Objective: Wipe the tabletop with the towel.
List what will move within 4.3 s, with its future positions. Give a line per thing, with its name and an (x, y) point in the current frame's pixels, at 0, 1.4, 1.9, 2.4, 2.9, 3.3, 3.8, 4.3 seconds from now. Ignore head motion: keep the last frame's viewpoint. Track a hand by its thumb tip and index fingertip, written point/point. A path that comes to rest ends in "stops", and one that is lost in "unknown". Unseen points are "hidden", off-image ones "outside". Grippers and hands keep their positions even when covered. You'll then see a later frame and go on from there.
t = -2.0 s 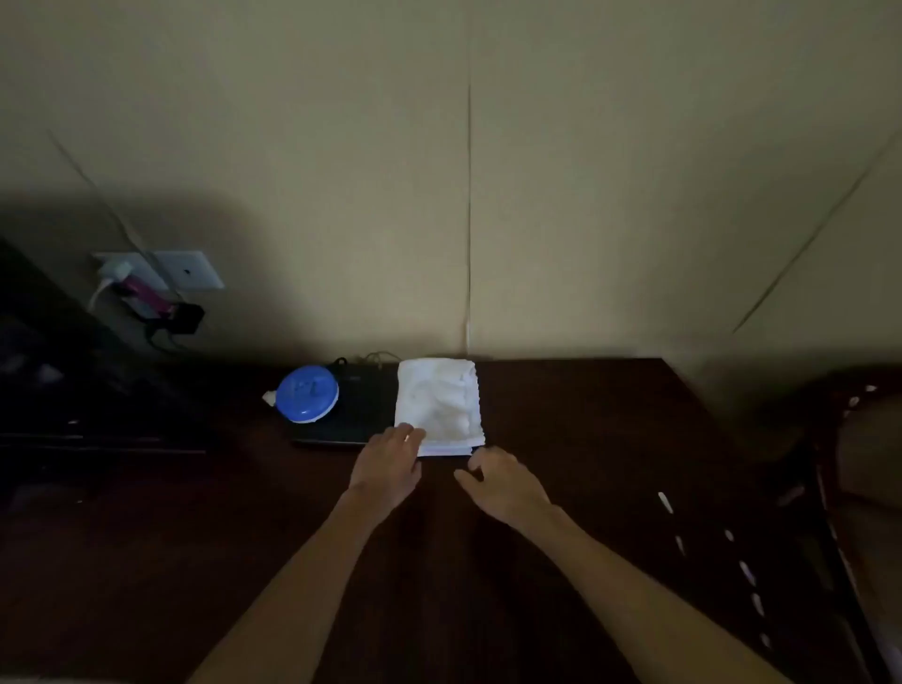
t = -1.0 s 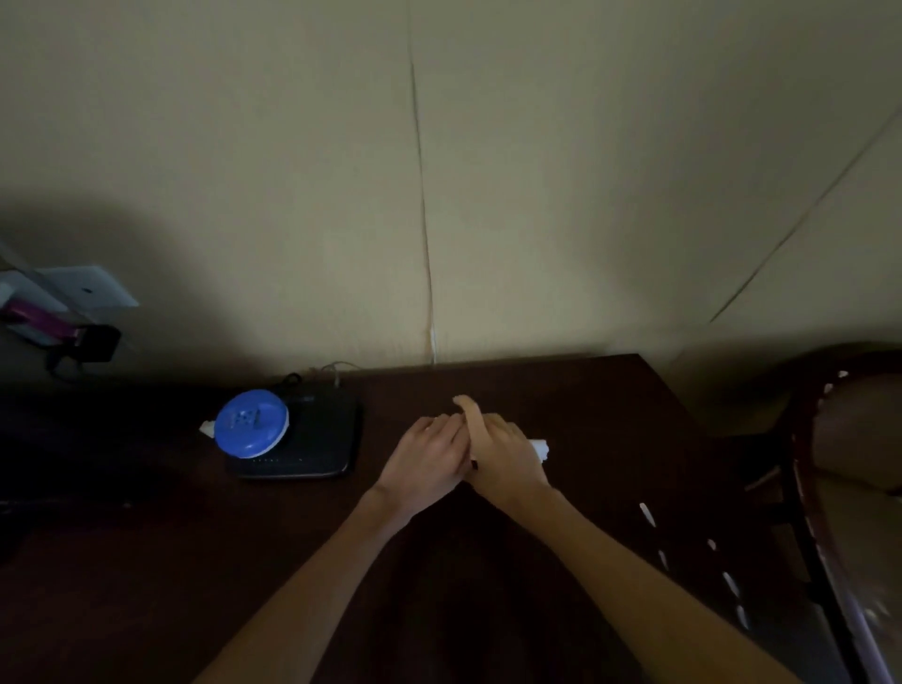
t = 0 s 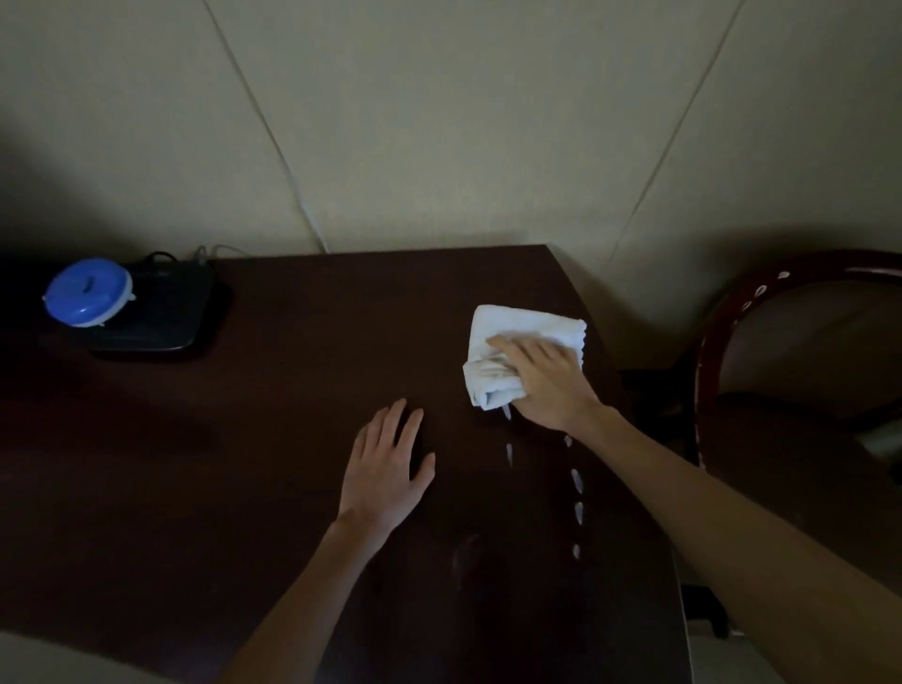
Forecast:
white towel: (521, 350) (528, 600) (580, 585) (543, 390) (474, 458) (443, 659) (455, 492) (459, 382)
left hand: (431, 449)/(415, 403) (423, 472)/(404, 417) (417, 474)/(396, 428) (415, 473)/(397, 428) (394, 468)/(396, 428) (377, 464)/(390, 426) (361, 457)/(388, 424) (340, 434)/(347, 394)
right hand: (517, 397)/(494, 350) (541, 676)/(518, 622) (569, 660)/(547, 584) (536, 436)/(514, 387) (471, 506)/(451, 453) outside/(415, 644) (435, 554)/(429, 487) (442, 417)/(435, 369)

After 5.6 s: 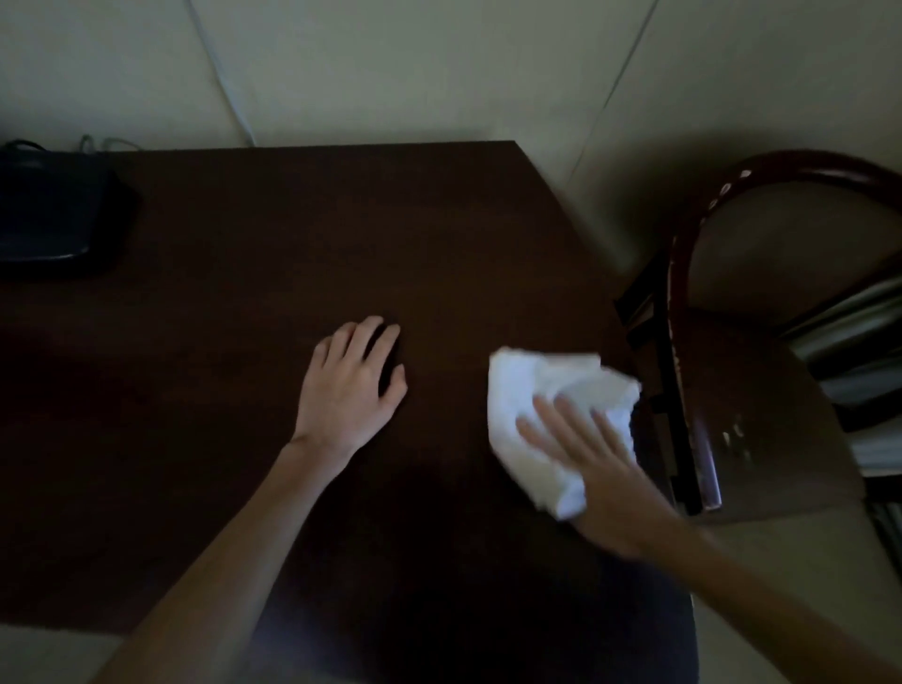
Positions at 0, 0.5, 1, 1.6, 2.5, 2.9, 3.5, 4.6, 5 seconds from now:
white towel: (558, 423) (542, 354) (494, 249) (398, 311) (447, 334) (447, 316) (426, 385) (442, 348) (531, 428)
left hand: (397, 370)/(388, 330) (388, 361)/(389, 328) (374, 357)/(381, 331) (281, 368)/(276, 338) (378, 388)/(383, 347) (452, 413)/(440, 331) (420, 358)/(420, 368) (425, 157)/(391, 163) (333, 348)/(367, 367)
right hand: (540, 500)/(523, 423) (517, 421)/(509, 355) (463, 287)/(459, 237) (399, 369)/(369, 320) (463, 273)/(440, 277) (518, 177)/(412, 258) (405, 354)/(379, 334) (458, 352)/(466, 340) (495, 308)/(494, 326)

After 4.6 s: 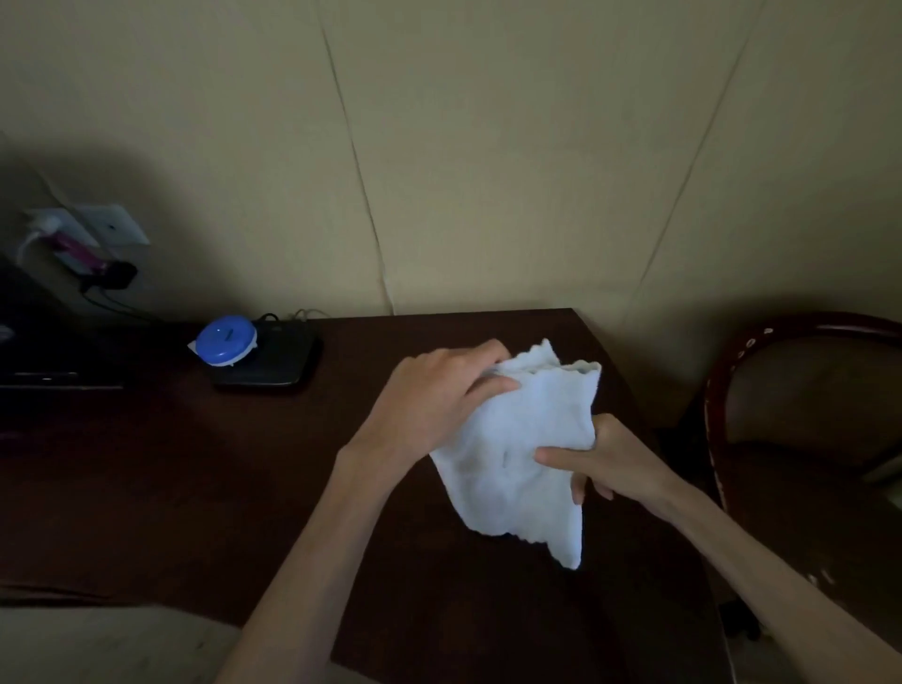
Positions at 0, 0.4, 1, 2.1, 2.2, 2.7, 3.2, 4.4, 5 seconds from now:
white towel: (521, 451) (564, 493) (513, 477) (573, 495) (582, 490) (598, 494) (530, 329) (532, 453) (418, 379)
left hand: (517, 375)/(502, 372) (461, 450)/(470, 466) (485, 448)/(464, 398) (559, 450)/(534, 443) (554, 446)/(533, 437) (455, 443)/(437, 413) (439, 425)/(419, 405) (359, 427)/(348, 398) (280, 451)/(274, 420)
right hand: (529, 455)/(534, 450) (546, 433)/(546, 442) (564, 458)/(605, 376) (590, 460)/(600, 432) (546, 486)/(553, 446) (551, 499)/(569, 454) (499, 333)/(509, 305) (492, 466)/(508, 421) (381, 396)/(400, 360)

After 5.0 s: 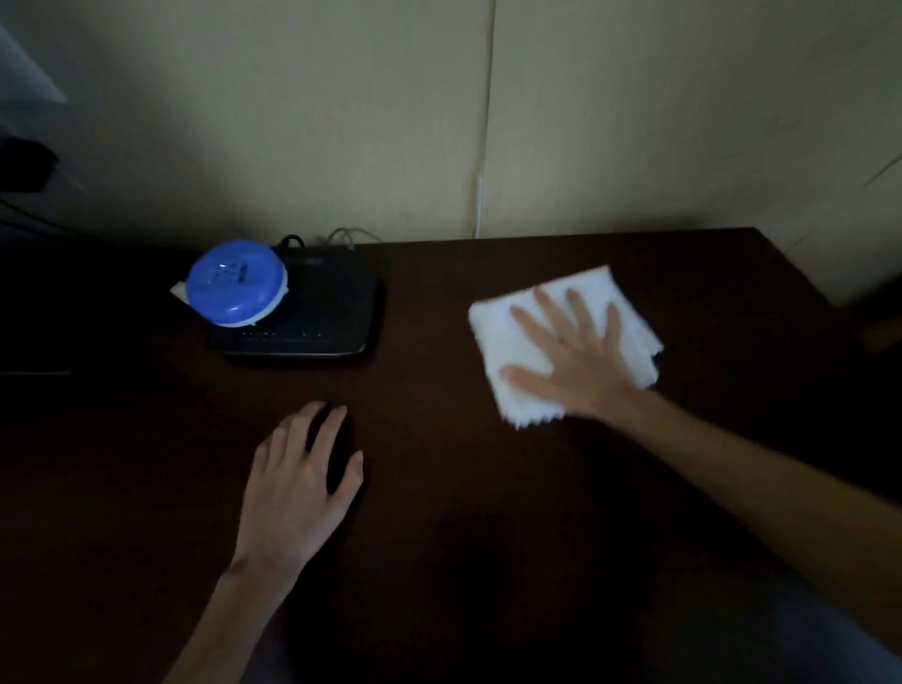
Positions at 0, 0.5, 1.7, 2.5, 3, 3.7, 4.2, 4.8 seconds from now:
white towel: (561, 344) (482, 646) (536, 662) (761, 372) outside (662, 274) outside (469, 285)
left hand: (355, 462)/(335, 411) (318, 524)/(305, 471) (393, 522)/(398, 467) (500, 450)/(488, 402) (554, 497)/(564, 445) (489, 417)/(472, 378) (467, 524)/(446, 471) (382, 509)/(360, 472)
right hand: (507, 372)/(519, 311) outside/(413, 597) outside/(471, 599) (703, 383)/(716, 325) outside (611, 282)/(621, 235) outside/(600, 659) (417, 303)/(425, 252)

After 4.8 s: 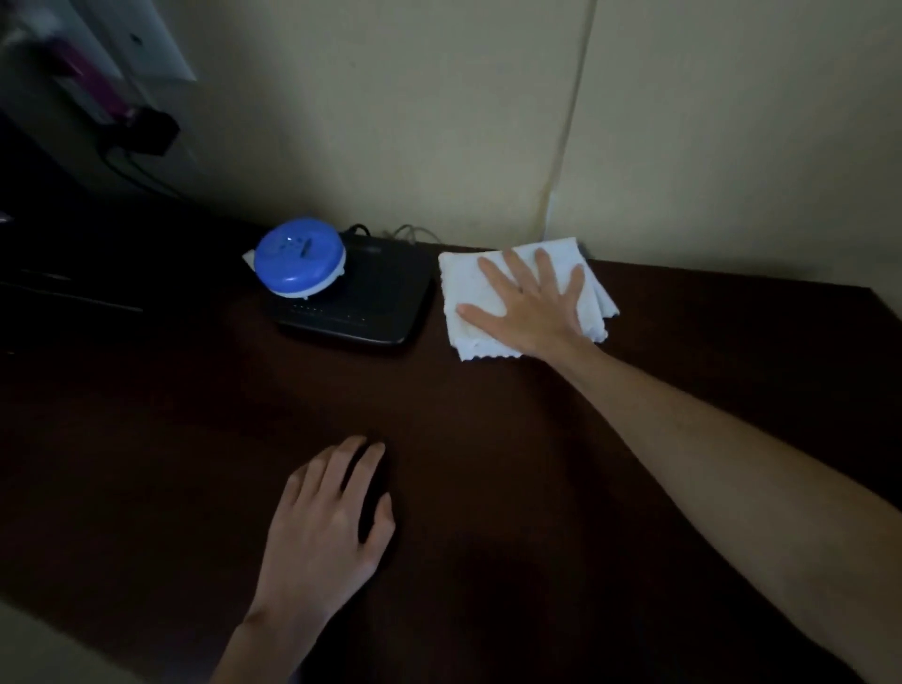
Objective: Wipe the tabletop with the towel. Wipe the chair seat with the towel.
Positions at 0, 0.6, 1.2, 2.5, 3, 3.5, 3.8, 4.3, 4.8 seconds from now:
white towel: (521, 298) (508, 638) outside hidden hidden hidden hidden hidden hidden
left hand: (384, 504)/(373, 463) (358, 578)/(356, 531) outside/(361, 657) unknown
right hand: (464, 306)/(483, 258) outside/(446, 558) outside unknown

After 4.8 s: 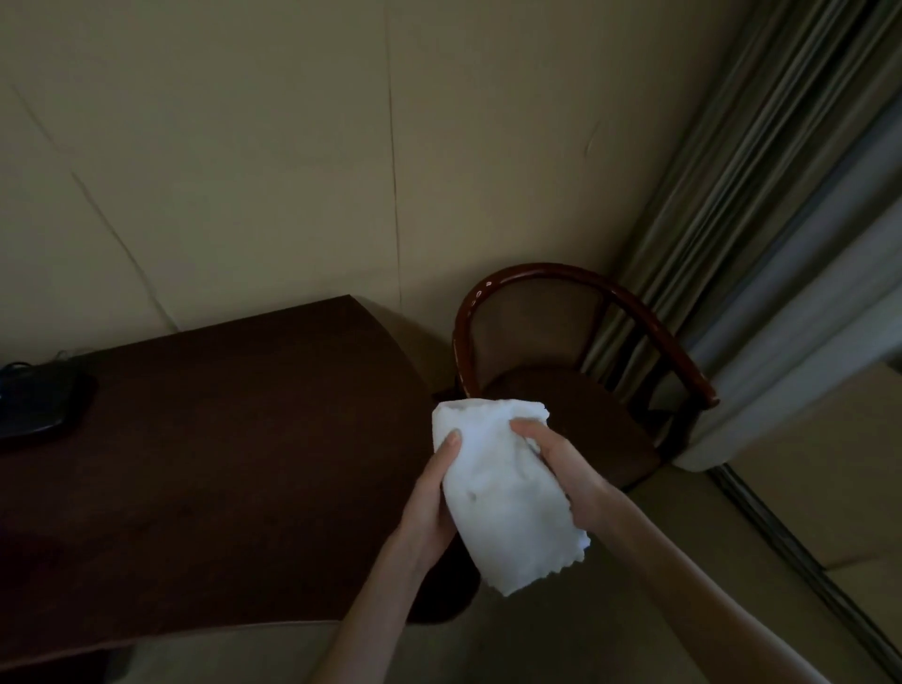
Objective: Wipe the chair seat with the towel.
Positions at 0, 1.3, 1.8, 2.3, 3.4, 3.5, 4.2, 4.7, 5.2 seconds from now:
white towel: (505, 489) (599, 369) (585, 360) (585, 349) (553, 459) (546, 451) (584, 471) (536, 405) (575, 456)
left hand: (460, 435)/(483, 433) (578, 338)/(573, 351) (586, 357)/(563, 353) (503, 423)/(493, 418) (503, 445)/(497, 435) (505, 432)/(496, 424) (506, 412)/(500, 408) (483, 390)/(471, 372) (479, 398)/(472, 374)
right hand: (508, 424)/(490, 443) (596, 362)/(592, 359) (583, 355)/(581, 351) (602, 365)/(590, 344) (571, 471)/(538, 451) (566, 461)/(533, 439) (605, 495)/(571, 475) (542, 409)/(532, 393) (589, 481)/(559, 458)

